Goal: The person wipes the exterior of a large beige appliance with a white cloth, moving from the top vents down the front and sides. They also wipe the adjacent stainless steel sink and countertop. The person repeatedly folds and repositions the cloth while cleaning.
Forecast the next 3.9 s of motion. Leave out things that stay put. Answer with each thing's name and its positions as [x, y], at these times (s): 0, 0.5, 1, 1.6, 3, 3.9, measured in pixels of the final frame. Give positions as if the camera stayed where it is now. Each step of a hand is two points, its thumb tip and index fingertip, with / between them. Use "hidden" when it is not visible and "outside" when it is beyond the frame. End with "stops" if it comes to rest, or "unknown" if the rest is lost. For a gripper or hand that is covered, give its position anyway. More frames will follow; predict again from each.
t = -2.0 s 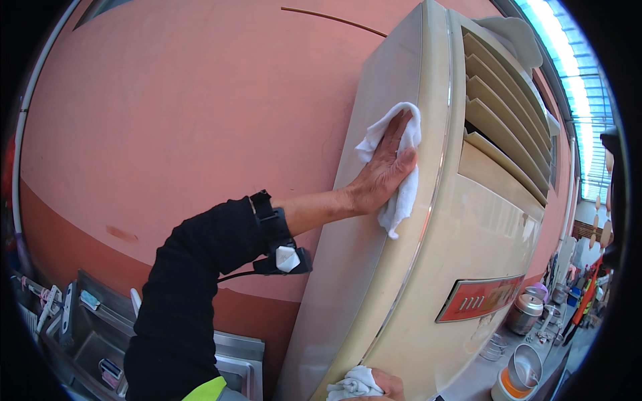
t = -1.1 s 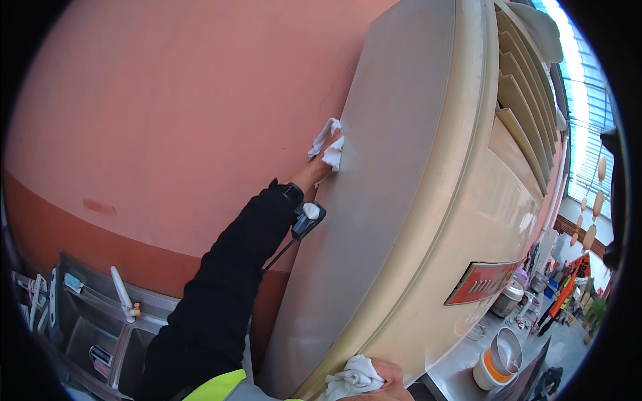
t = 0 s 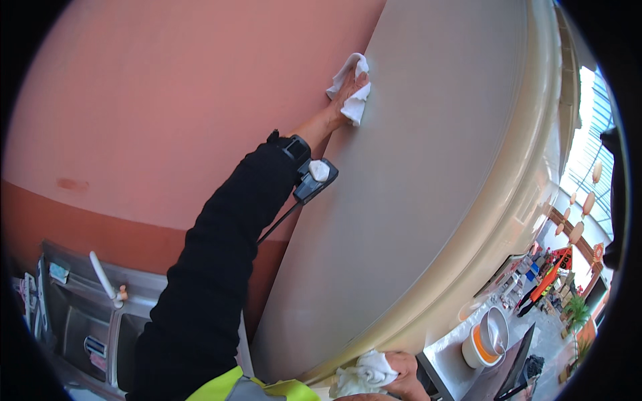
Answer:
white cloth: [351, 90] [286, 273] [304, 337] [267, 379] [225, 349] [259, 370]
crumpled white cloth: [364, 374] [362, 373] [352, 371] outside [231, 370] [213, 395]
left hand: [367, 78]/[361, 65] [293, 269]/[296, 261] [308, 336]/[310, 320] [232, 346]/[278, 352] [226, 351]/[229, 340] [205, 394]/[223, 384]
right hand: [364, 380]/[366, 365] [359, 374]/[363, 361] [353, 371]/[356, 357] [262, 400]/[262, 372] [255, 386]/[249, 359] [289, 364]/[275, 355]

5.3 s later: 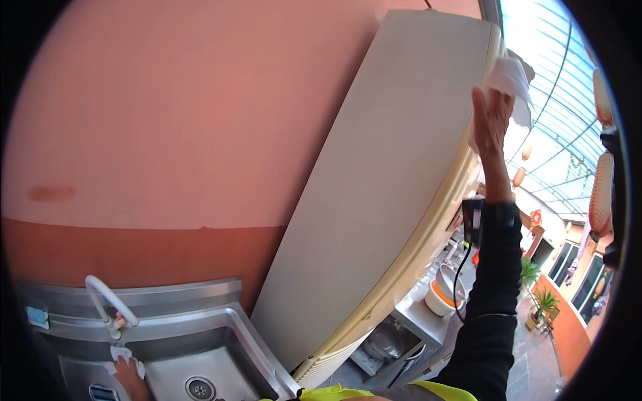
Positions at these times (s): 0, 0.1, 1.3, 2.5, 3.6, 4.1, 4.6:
white cloth: [511, 87] [507, 79] [468, 21] [399, 29] [459, 16] outside [414, 9]
crumpled white cloth: [126, 362] [125, 362] [126, 367] [127, 364] [129, 365] [135, 376] [129, 376]
left hand: [136, 372]/[131, 361] [137, 373]/[131, 362] [141, 378]/[131, 362] [140, 374]/[128, 361] [142, 377]/[131, 363] [145, 388]/[138, 377] [144, 387]/[132, 373]
right hand: [483, 104]/[489, 93] [473, 79]/[483, 67] [441, 24]/[457, 13] [376, 35]/[380, 31] [432, 17]/[443, 6] outside [396, 18]/[398, 6]

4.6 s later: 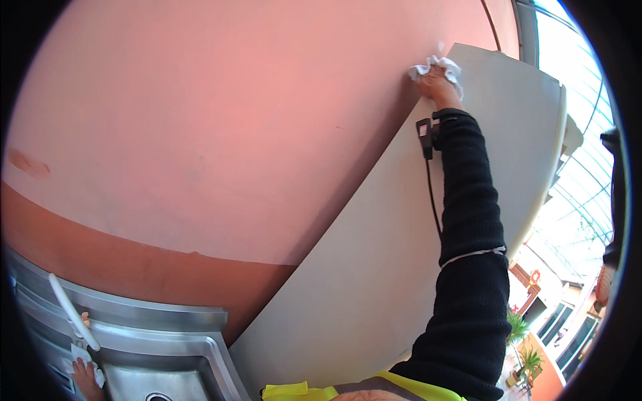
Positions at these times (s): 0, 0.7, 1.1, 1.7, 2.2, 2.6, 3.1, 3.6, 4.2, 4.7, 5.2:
white cloth: [437, 73] [390, 149] [540, 118] [524, 104] [497, 78] [475, 67] [475, 93] [351, 214] [303, 351] [502, 107] [409, 266]
crumpled white cloth: [86, 366] [88, 360] [85, 361] [86, 362] [85, 364] [81, 367] [74, 363] stops
left hand: [98, 382]/[90, 364] [93, 373]/[89, 361] [92, 375]/[88, 360] [92, 374]/[89, 362] [91, 379]/[88, 365] [88, 383]/[83, 366] [81, 377]/[78, 359] [79, 374]/[77, 356] stops
right hand: [420, 81]/[423, 68] [392, 170]/[379, 162] [513, 116]/[514, 101] [504, 108]/[509, 107] [479, 85]/[477, 76] [455, 73]/[455, 66] [435, 93]/[433, 80] [331, 235]/[332, 217] [300, 369]/[287, 356] [484, 124]/[477, 102] [391, 294]/[390, 263]

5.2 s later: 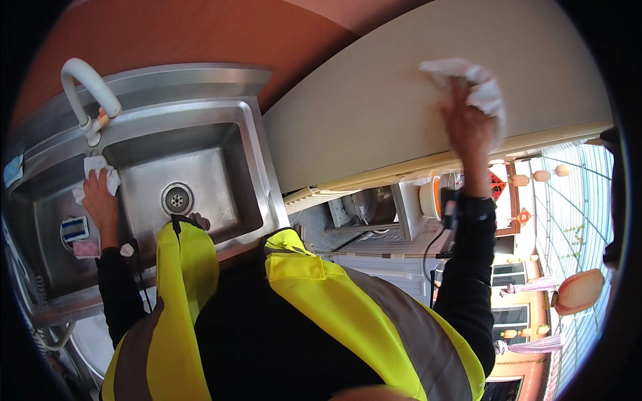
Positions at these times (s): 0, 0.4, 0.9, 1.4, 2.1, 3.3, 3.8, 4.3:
white cloth: [471, 90] [314, 164] [406, 80] [329, 143] [344, 123] [342, 119] [307, 108] [294, 104]
right hand: [445, 103]/[457, 76] [309, 187]/[303, 168] [392, 91]/[401, 66] [330, 160]/[328, 134] [343, 149]/[342, 128] [338, 141]/[336, 122] [296, 110]/[296, 110] [288, 102]/[289, 103]

